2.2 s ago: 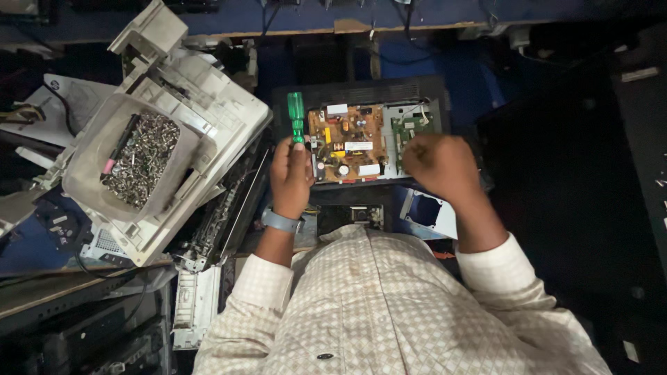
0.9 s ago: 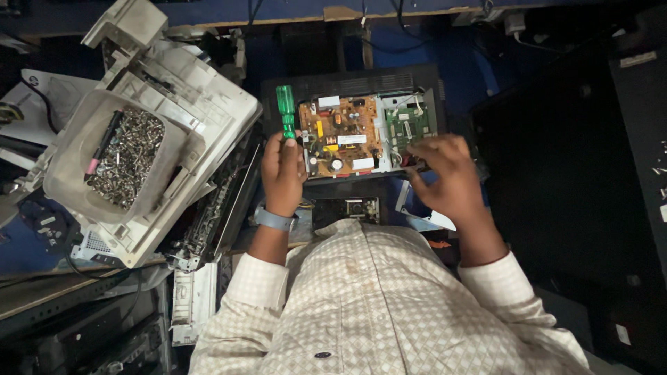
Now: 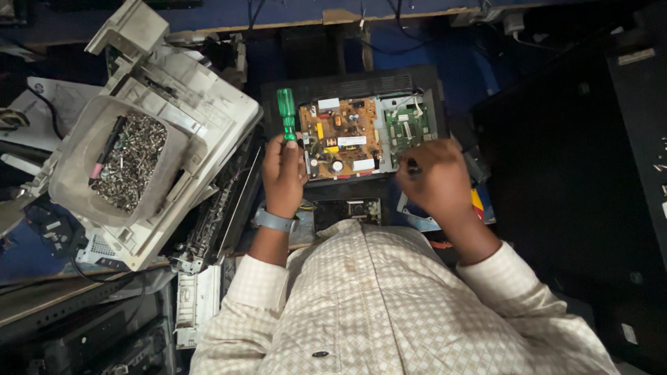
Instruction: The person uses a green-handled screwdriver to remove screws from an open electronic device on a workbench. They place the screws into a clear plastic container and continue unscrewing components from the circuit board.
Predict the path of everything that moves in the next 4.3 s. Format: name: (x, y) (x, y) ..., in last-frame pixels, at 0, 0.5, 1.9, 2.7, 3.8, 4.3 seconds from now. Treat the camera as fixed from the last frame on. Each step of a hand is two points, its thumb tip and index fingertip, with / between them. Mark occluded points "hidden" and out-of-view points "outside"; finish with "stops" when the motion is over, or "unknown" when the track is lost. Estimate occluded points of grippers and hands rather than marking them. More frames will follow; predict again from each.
right hand: (403, 166)/(406, 158) (402, 162)/(407, 161) (404, 158)/(407, 157) (409, 173)/(411, 168) (432, 164)/(412, 150) (414, 192)/(419, 166)

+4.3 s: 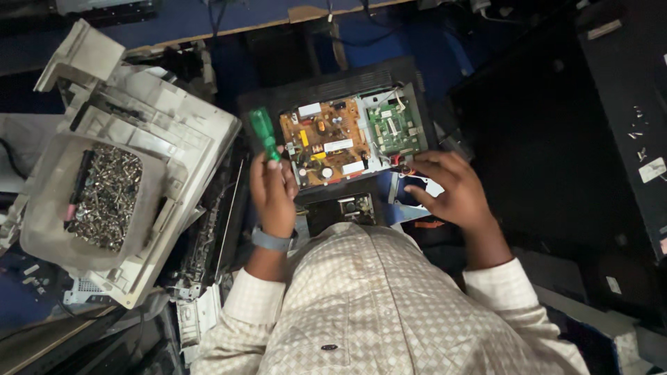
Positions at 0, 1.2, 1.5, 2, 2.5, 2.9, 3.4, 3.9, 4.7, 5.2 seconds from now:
green-handled screwdriver: (270, 145) (436, 116) (437, 118) (439, 120) (429, 147) (435, 137) (442, 125) (448, 135) stops
left hand: (273, 161)/(282, 150) (427, 139)/(431, 120) (429, 141)/(429, 125) (431, 142)/(431, 126) (423, 156)/(419, 145) (435, 161)/(427, 146) (439, 149)/(427, 136) (433, 144)/(445, 123) (443, 144)/(447, 121) (434, 142)/(444, 116)
right hand: (409, 190)/(412, 165) (437, 130)/(448, 96) (439, 131)/(447, 98) (438, 133)/(448, 101) (462, 125)/(444, 144) (469, 155)/(473, 171) (433, 130)/(456, 116) (452, 151)/(460, 114) (484, 144)/(458, 117) (449, 150)/(460, 112)

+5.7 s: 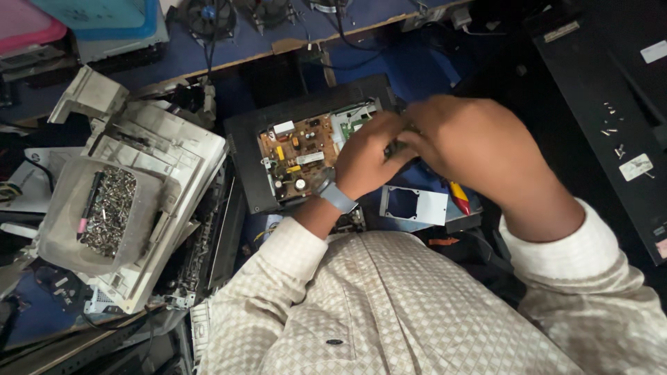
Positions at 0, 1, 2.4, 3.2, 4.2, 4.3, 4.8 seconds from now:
green-handled screwdriver: (401, 141) (401, 143) (374, 141) (354, 165) (322, 154) (336, 144) (375, 141)
left hand: (413, 153)/(407, 131) (403, 157)/(403, 134) (389, 153)/(387, 129) (369, 175)/(361, 148) (336, 157)/(329, 143) (349, 151)/(342, 126) (369, 175)/(362, 143)
right hand: (403, 139)/(416, 123) (398, 157)/(396, 119) (418, 134)/(420, 118) (417, 185)/(412, 176) (454, 122)/(457, 110) (398, 153)/(402, 115) (373, 153)/(376, 128)

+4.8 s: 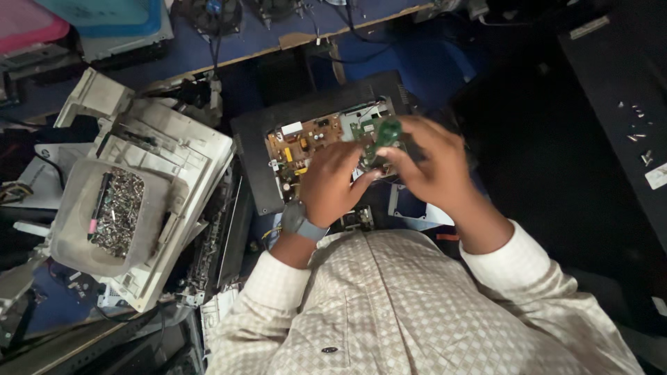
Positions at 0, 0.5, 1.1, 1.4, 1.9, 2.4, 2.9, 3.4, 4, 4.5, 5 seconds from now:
green-handled screwdriver: (385, 140) (391, 143) (390, 141) (389, 141) (375, 153) (385, 138) (373, 155) (381, 146) (372, 152) (377, 149) (372, 145)
left hand: (377, 174)/(371, 141) (361, 186)/(361, 177) (359, 185)/(360, 178) (359, 185)/(360, 178) (360, 183)/(360, 177) (359, 185)/(358, 177) (360, 177)/(357, 158) (387, 155)/(367, 147) (384, 161)/(376, 137) (381, 155)/(371, 139) (383, 158)/(375, 133)
right hand: (383, 152)/(386, 127) (390, 151)/(393, 127) (391, 147)/(392, 123) (390, 147)/(391, 123) (370, 158)/(371, 141) (379, 147)/(378, 144) (374, 177)/(366, 166) (365, 157)/(383, 131) (380, 165)/(376, 138) (375, 170)/(367, 134) (378, 157)/(366, 126)

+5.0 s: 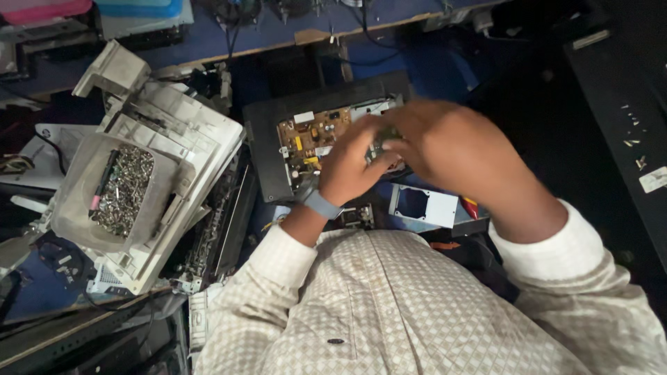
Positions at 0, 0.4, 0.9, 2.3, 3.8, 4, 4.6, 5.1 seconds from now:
green-handled screwdriver: (387, 138) (390, 136) (386, 145) (357, 146) (370, 152) (386, 159) (402, 145) (398, 134)
left hand: (395, 153)/(389, 128) (396, 156)/(389, 126) (398, 160)/(396, 143) (374, 156)/(368, 141) (389, 158)/(377, 146) (402, 165)/(381, 146) (399, 158)/(396, 135) (399, 149)/(390, 136)
right hand: (395, 148)/(385, 117) (393, 151)/(392, 119) (396, 153)/(386, 126) (387, 188)/(388, 168) (383, 201)/(382, 184) (384, 203)/(386, 186) (388, 163)/(400, 131) (397, 144)/(419, 120)

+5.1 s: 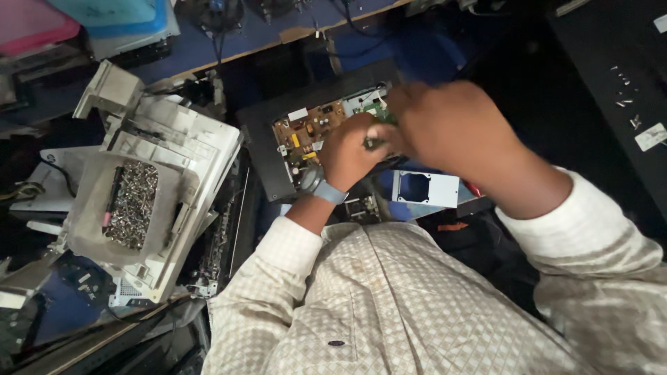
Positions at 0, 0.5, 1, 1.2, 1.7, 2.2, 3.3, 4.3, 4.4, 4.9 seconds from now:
green-handled screwdriver: (386, 127) (382, 132) (377, 129) (357, 142) (335, 148) (321, 158) (296, 183) (364, 76) stops
small metal screw: hidden hidden hidden hidden (385, 154) (386, 167) hidden hidden hidden hidden
left hand: (389, 141)/(379, 129) (387, 140)/(383, 121) (379, 144)/(374, 125) (371, 149)/(364, 139) (350, 153)/(337, 141) (335, 161)/(317, 148) (311, 184)/(294, 173) (355, 103)/(361, 82) stops
right hand: (384, 138)/(404, 112) (388, 148)/(374, 117) (400, 135)/(377, 99) (397, 145)/(396, 128) (390, 158)/(392, 151) (386, 179)/(387, 153) (613, 95)/(618, 87) (352, 96)/(354, 45) stops

